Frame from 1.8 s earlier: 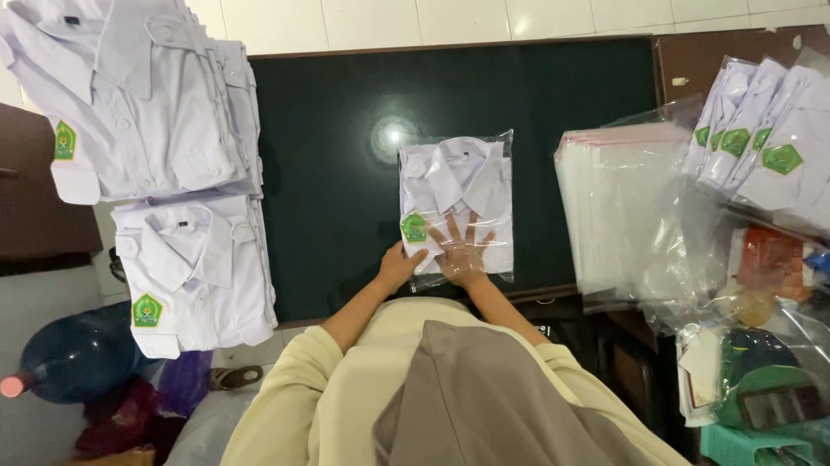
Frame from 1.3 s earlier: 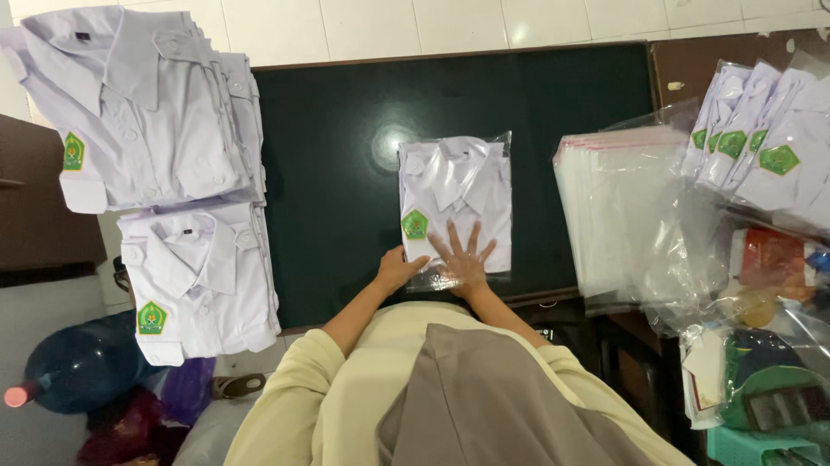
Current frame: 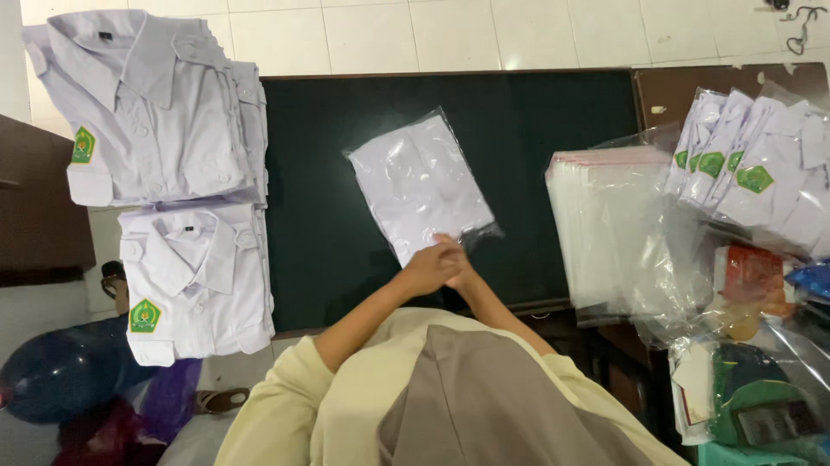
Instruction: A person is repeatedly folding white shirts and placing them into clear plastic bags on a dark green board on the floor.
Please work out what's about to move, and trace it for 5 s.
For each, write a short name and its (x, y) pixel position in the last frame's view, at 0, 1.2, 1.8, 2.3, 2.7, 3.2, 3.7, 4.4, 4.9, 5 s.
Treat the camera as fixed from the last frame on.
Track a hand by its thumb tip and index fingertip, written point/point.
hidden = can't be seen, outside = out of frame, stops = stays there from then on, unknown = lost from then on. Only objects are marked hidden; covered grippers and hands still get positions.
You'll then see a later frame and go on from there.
white shirt in clear plastic bag: (421, 189) (417, 207) (425, 213) (401, 218) (401, 216) (398, 215) (399, 217) (396, 209) stops
left hand: (460, 277)/(462, 257) (395, 273)/(382, 261) (350, 235)/(354, 229) (364, 298)/(347, 279) (417, 280)/(418, 270) (408, 287)/(414, 282) (419, 284)/(423, 277) (416, 271)/(424, 266) (415, 277)/(411, 273) (410, 273)/(408, 272)
right hand: (432, 249)/(431, 253) (492, 253)/(494, 259) (520, 193)/(526, 204) (465, 270)/(468, 275) (465, 281)/(470, 276) (452, 276)/(454, 281) (456, 285)/(454, 282) (464, 263)/(465, 270) (469, 248)/(468, 246) (469, 247)/(468, 245)

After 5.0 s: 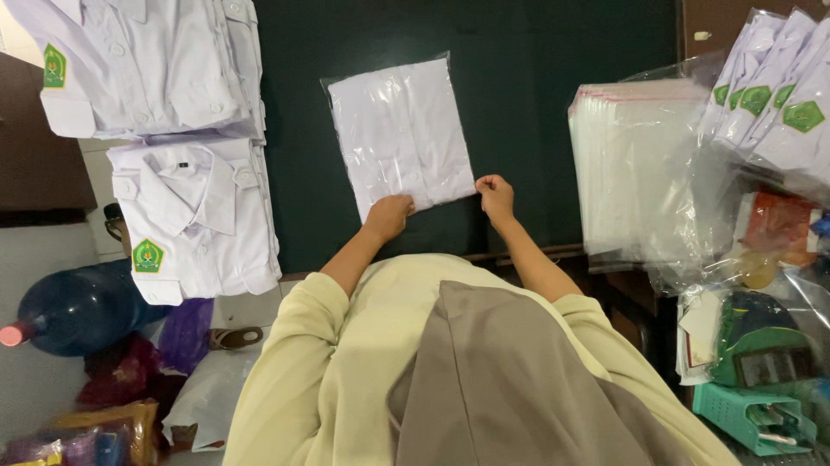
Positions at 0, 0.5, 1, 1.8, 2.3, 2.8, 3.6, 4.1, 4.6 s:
white shirt in clear plastic bag: (402, 138) (408, 132) (415, 124) (416, 120) (422, 122) (428, 142) outside outside (800, 131)
left hand: (414, 214)/(412, 213) (411, 210)/(409, 212) (388, 226)/(378, 224) (372, 221)/(378, 217) (376, 220)/(380, 213) (402, 220)/(401, 219) (387, 207)/(393, 207) (373, 234)/(379, 231) (227, 281)/(221, 306)
right hand: (478, 186)/(476, 184) (420, 230)/(419, 198) (437, 214)/(446, 176) (449, 214)/(449, 178) (452, 210)/(455, 176) (432, 211)/(432, 183) outside outside (745, 179)/(744, 177)

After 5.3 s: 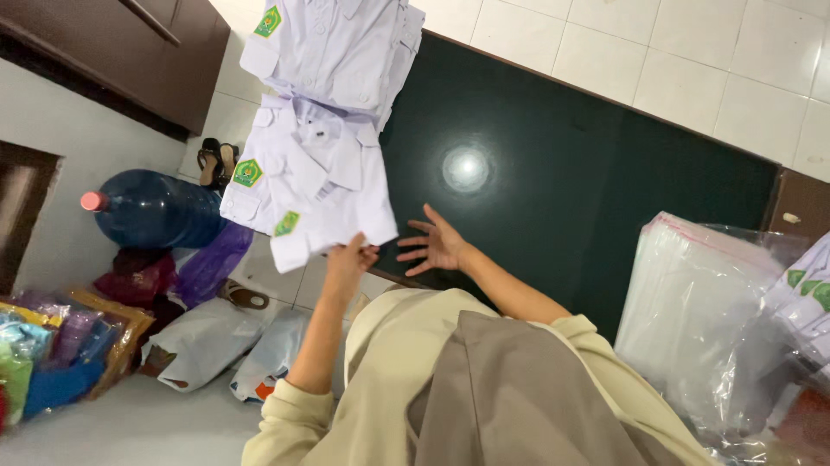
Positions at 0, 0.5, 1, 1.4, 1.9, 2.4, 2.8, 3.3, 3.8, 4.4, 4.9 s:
folded white shirt with green badge: (331, 205) (464, 237) (491, 226) (491, 224) (492, 219) (492, 221) (491, 214) (491, 214) (502, 221) stops
clear plastic bag: hidden hidden hidden hidden hidden hidden hidden hidden hidden (703, 317) (693, 287)
left hand: (365, 244)/(367, 252) (426, 250)/(421, 248) (463, 198)/(448, 187) (442, 185)/(448, 180) (469, 173)/(468, 179) (478, 178)/(467, 178) (465, 160)/(463, 164) (472, 161)/(463, 154) (481, 189)/(468, 196) (387, 208)/(389, 213) (436, 220)/(439, 217)
right hand: (427, 216)/(409, 231) (491, 251)/(499, 244) (531, 228)/(548, 228) (538, 217)/(541, 217) (543, 218)/(546, 218) (542, 217)/(555, 212) (541, 216)/(543, 216) (536, 221)/(543, 227) (559, 222)/(563, 226) (698, 345)/(722, 352) (707, 292)/(699, 291)

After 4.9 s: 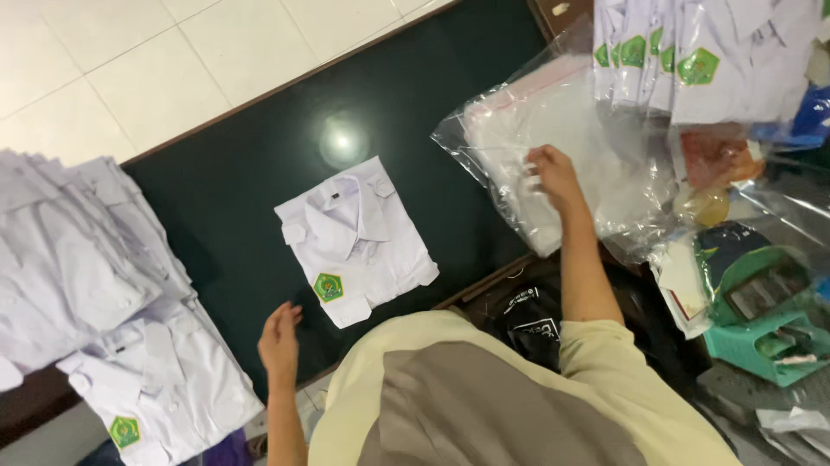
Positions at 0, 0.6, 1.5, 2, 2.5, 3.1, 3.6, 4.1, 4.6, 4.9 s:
folded white shirt with green badge: (355, 242) (355, 242) (355, 242) (355, 242) (355, 242) (355, 242) (355, 242) (357, 245) (415, 238) (416, 235)
clear plastic bag: (519, 168) (272, 219) (210, 278) (217, 289) (226, 306) (234, 296) (245, 296) (242, 297) (259, 295) (259, 295)
left hand: (289, 322)/(291, 312) (299, 307)/(304, 304) (265, 330)/(264, 324) (259, 336)/(264, 329) (266, 360)/(241, 365) (313, 341)/(306, 315) (318, 334)/(317, 307) (320, 346)/(307, 315) (386, 267)/(356, 268) (394, 248)/(368, 254)
right hand: (530, 163)/(525, 167) (311, 233)/(327, 238) (276, 321)/(280, 288) (279, 308)/(277, 311) (295, 313)/(292, 311) (320, 296)/(325, 300) (353, 262)/(359, 252) (362, 256)/(392, 228) (420, 245)/(451, 208) (416, 244)/(440, 213)

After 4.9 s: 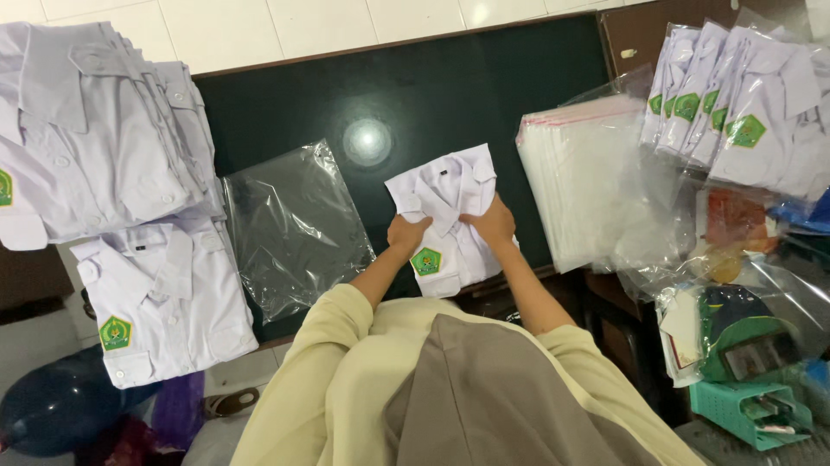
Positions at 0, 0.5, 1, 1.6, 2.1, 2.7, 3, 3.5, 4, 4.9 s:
folded white shirt with green badge: (453, 220) (432, 222) (465, 227) (467, 222) (442, 261) (428, 260) (426, 245) (401, 216) (419, 220) (495, 175)
clear plastic bag: (296, 229) (296, 229) (297, 238) (296, 229) (321, 215) (324, 212) (326, 218) (367, 186) (415, 169) (492, 151)
left hand: (436, 221)/(405, 224) (428, 237)/(412, 231) (342, 334)/(344, 287) (313, 292)/(318, 286) (376, 247)/(373, 239) (377, 247)/(379, 238) (388, 260)/(393, 241) (448, 277)/(466, 264) (430, 228)/(379, 188) (470, 295)/(462, 247)
right hand: (458, 223)/(486, 201) (413, 270)/(443, 220) (452, 237)/(474, 208) (456, 236)/(478, 213) (452, 286)/(435, 260) (435, 289)/(424, 255) (427, 271)/(425, 235) (414, 256)/(406, 228) (411, 234)/(424, 215) (462, 208)/(473, 194)

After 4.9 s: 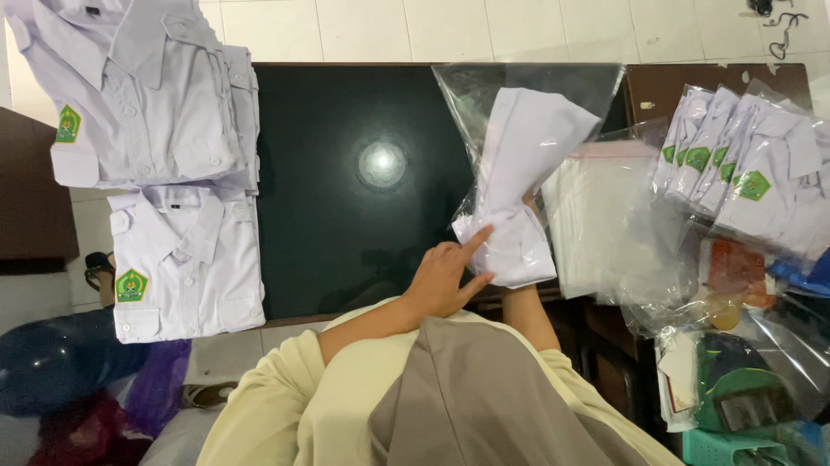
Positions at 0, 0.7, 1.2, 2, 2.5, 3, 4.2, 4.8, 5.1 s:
folded white shirt with green badge: (519, 188) (535, 179) (445, 196) (429, 211) (438, 215) (443, 222) (430, 199) (439, 165) (421, 180)
clear plastic bag: (521, 162) (539, 166) (460, 189) (434, 205) (441, 211) (443, 216) (430, 201) (442, 164) (422, 182)
left hand: (490, 282)/(489, 236) (451, 256)/(463, 251) (402, 211)/(413, 213) (424, 236)/(415, 238) (430, 258)/(418, 248) (417, 257)/(410, 250) (414, 271)/(403, 263) (481, 235)/(477, 219) (421, 255)/(411, 238)
right hand: (485, 213)/(496, 204) (493, 195)/(504, 189) (445, 201)/(461, 174) (431, 215)/(469, 182) (451, 226)/(473, 195) (442, 250)/(466, 220) (440, 257)/(426, 232) (430, 237)/(444, 216) (434, 238)/(431, 240)

